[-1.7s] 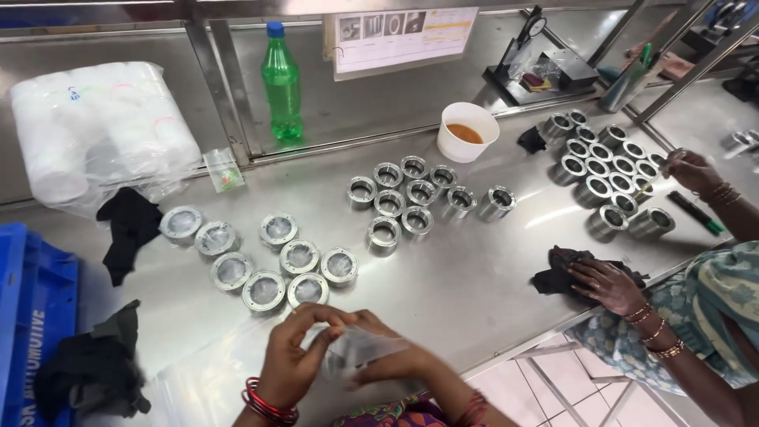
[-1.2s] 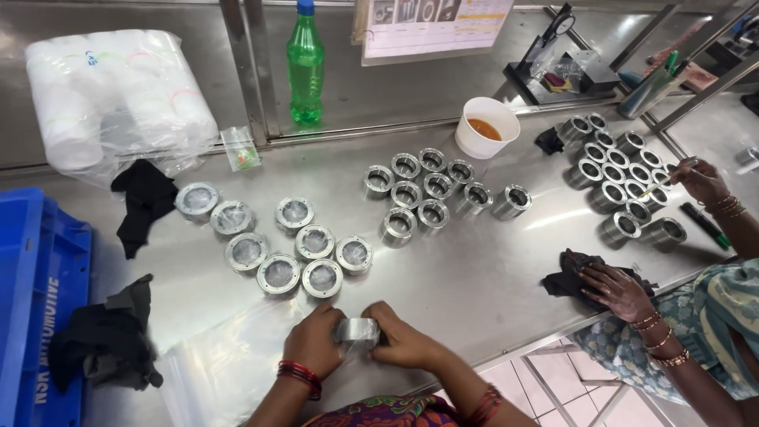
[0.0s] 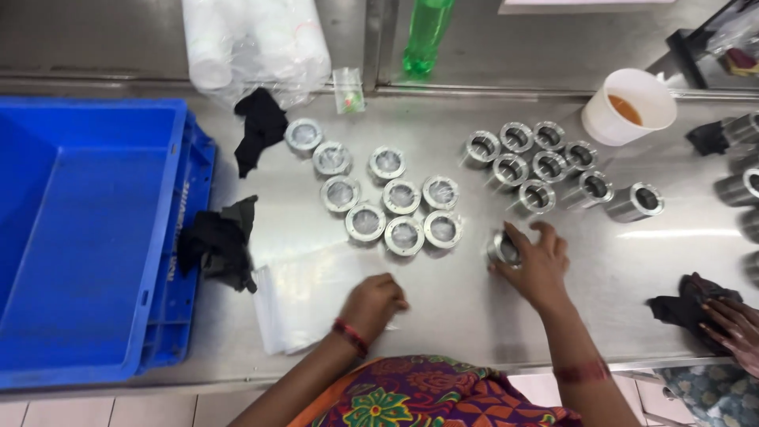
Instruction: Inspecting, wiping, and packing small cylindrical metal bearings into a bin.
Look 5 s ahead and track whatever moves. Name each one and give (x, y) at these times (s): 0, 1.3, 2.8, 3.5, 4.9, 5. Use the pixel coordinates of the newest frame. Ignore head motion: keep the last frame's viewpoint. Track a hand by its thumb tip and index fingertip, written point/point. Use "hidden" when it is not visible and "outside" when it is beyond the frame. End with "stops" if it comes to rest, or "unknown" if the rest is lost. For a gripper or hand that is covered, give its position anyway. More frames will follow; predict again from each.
steel bearing: (505, 248) (437, 300) (461, 291) (426, 297) (425, 288) (434, 282)
small clear plastic bag: (385, 311) (408, 295) (404, 311) (392, 303) (427, 278) hidden
left hand: (402, 300)/(395, 300) (408, 298)/(409, 292) (404, 297)/(403, 298) (390, 302)/(389, 296) (418, 302)/(409, 283) (402, 298)/(396, 268)
right hand: (496, 271)/(506, 229) (438, 303)/(445, 278) (473, 304)/(476, 282) (442, 306)/(441, 283) (423, 281)/(428, 264) unknown

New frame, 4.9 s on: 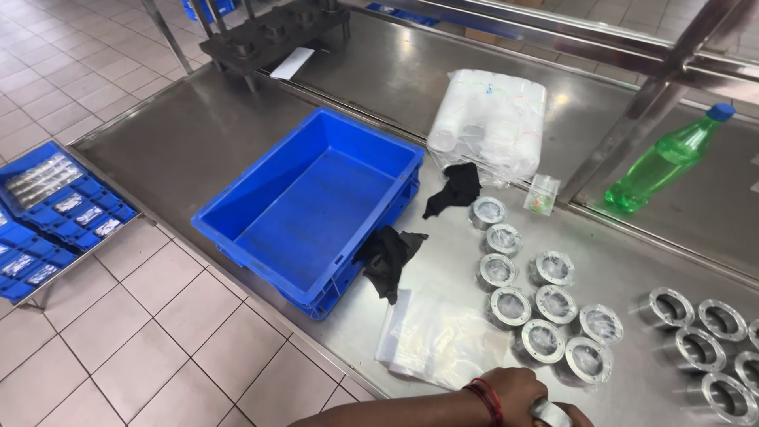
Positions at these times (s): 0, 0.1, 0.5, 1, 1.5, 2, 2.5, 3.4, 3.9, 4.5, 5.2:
steel bearing: (551, 415) (566, 414) (646, 408) stops
steel bearing: (697, 349) (697, 349) (697, 349) (684, 384) outside outside (559, 426) (675, 366) stops
steel bearing: (725, 397) (725, 397) (725, 397) (725, 397) (725, 397) (725, 397) (725, 397) (725, 397) outside outside (570, 426)
small clear plastic bag: hidden hidden hidden (520, 403) outside outside outside hidden hidden hidden hidden
small clear plastic bag: hidden hidden hidden hidden hidden hidden hidden (511, 403) (536, 421) outside outside
left hand: (539, 422)/(536, 397) (527, 404)/(533, 372) (519, 419)/(533, 412) (533, 411)/(530, 409) outside/(555, 422) (579, 408)/(581, 407) outside/(546, 409) (515, 412)/(525, 404) (533, 407)/(535, 406) outside outside/(557, 407)

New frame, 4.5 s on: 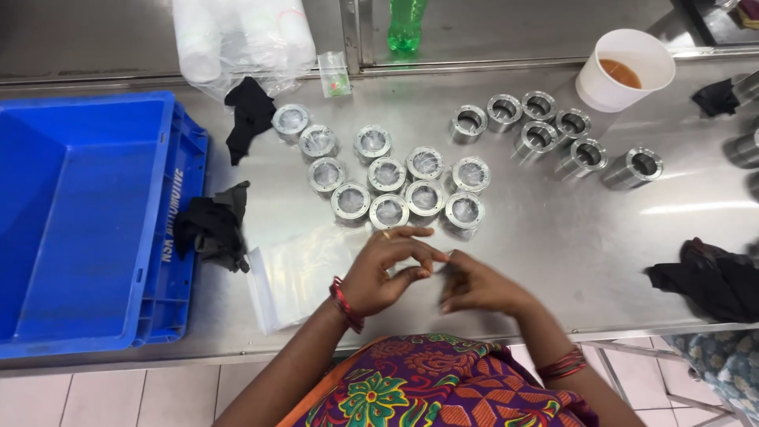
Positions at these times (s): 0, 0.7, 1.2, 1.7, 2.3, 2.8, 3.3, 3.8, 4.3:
steel bearing: (451, 282) (419, 275) (490, 201) (470, 193) (455, 207) (440, 214) (456, 215) stops
plastic-wrapped steel bearing: (350, 200) (350, 200) (361, 200) (371, 201) (399, 206) (382, 212) stops
blue plastic bin: (74, 225) (74, 225) (74, 225) (74, 225) (74, 225) (74, 225) (74, 225) (121, 207) (158, 209)
black and grey rag: (213, 228) (213, 228) (213, 228) (213, 228) (213, 228) (213, 228) (213, 228) (271, 200) (96, 266)
small clear plastic bag: (436, 275) (418, 283) hidden hidden hidden hidden hidden hidden hidden
left hand: (428, 276)/(428, 273) (417, 286)/(411, 262) (375, 228)/(371, 190) (371, 218)/(365, 188) (410, 223)/(394, 183) (390, 231)/(383, 187) (316, 226)/(283, 181) outside (36, 260)/outside
right hand: (443, 299)/(436, 265) (426, 290)/(420, 268) (494, 211)/(498, 194) (447, 214)/(496, 174) (446, 228)/(465, 185) (435, 238)/(444, 188) (371, 211)/(369, 169) (273, 191)/(263, 171) (134, 276)/(82, 266)

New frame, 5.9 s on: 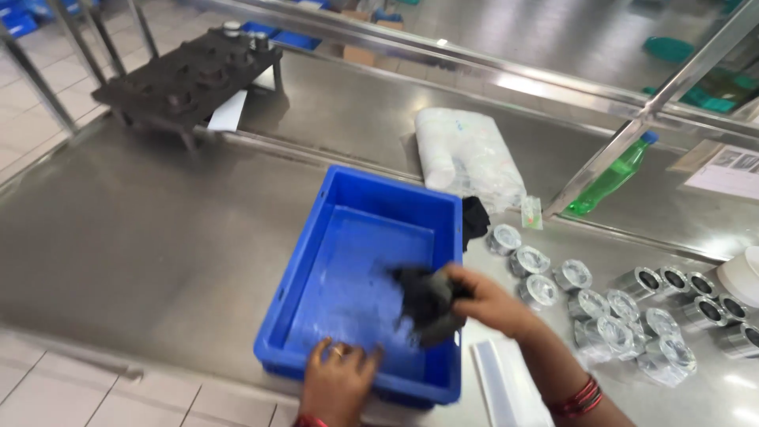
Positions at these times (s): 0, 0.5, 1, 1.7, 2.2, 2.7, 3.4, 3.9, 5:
steel bearing: hidden hidden hidden hidden hidden hidden (648, 371) (408, 341) (350, 370)
steel bearing: (671, 356) (671, 356) (671, 356) (671, 356) (674, 372) (669, 367) (673, 380) (433, 342) (372, 371)
plastic-wrapped steel bearing: (612, 333) (612, 333) (612, 333) (612, 333) (612, 333) (602, 359) (598, 348) (364, 340) (309, 363)
plastic-wrapped steel bearing: hidden hidden hidden hidden hidden hidden (629, 360) (388, 338) (329, 365)
blue plastic bin: (368, 285) (162, 311) (261, 299) (368, 285) (380, 280) stops
black and grey rag: (427, 302) (542, 288) (510, 300) (491, 290) stops
left hand: (367, 381)/(377, 352) outside unknown
right hand: (455, 318)/(437, 297) (564, 300)/(556, 270) (524, 305)/(521, 286) (578, 354)/(583, 346) (640, 395)/(692, 369) (630, 381)/(657, 351) (624, 390)/(628, 356) (434, 318)/(419, 322) unknown

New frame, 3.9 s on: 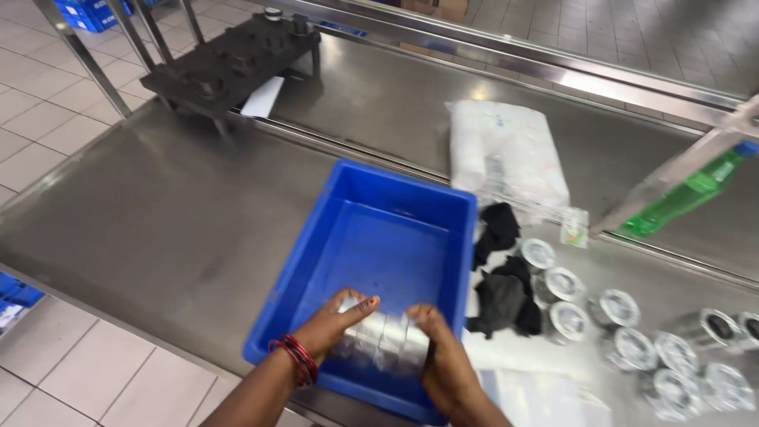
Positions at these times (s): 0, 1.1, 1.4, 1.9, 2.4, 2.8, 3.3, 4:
steel bearing: (674, 352) (674, 352) (674, 352) (674, 352) (674, 352) hidden hidden (446, 325)
steel bearing: (393, 338) (337, 354) (323, 357) (317, 332) (317, 332) (317, 332) (317, 332) hidden
steel bearing: (415, 345) (357, 359) (344, 362) (329, 340) (329, 340) (329, 340) (329, 340) hidden
plastic-wrapped steel bearing: (349, 329) (298, 340) (285, 343) (271, 317) stops
plastic-wrapped steel bearing: (370, 332) (316, 346) (302, 349) (288, 325) stops
plastic-wrapped steel bearing: (672, 393) (672, 393) (672, 393) (672, 393) (665, 377) (646, 339) (648, 363) (474, 333)
plastic-wrapped steel bearing: (566, 321) (566, 321) (566, 321) (566, 321) (545, 308) (601, 328) (594, 344) (395, 318)
plastic-wrapped steel bearing: (631, 349) (631, 349) (631, 349) (631, 349) (631, 349) (629, 339) (621, 354) (419, 321)
left hand: (380, 307)/(375, 303) (346, 354)/(343, 340) (339, 354)/(335, 333) (380, 302)/(383, 258) (558, 339)/(558, 300) (614, 363)/(617, 323) (601, 371)/(606, 337) (409, 363)/(416, 302)

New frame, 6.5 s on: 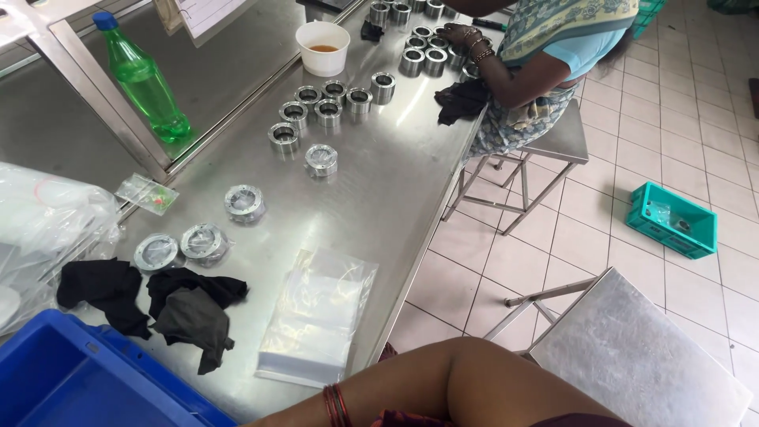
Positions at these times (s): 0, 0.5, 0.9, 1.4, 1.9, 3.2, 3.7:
steel bearing: (283, 139) (283, 139) (283, 139) (283, 139) (279, 150) (341, 233) (337, 218)
small clear plastic bag: hidden hidden hidden hidden (358, 294) (355, 233) (340, 245)

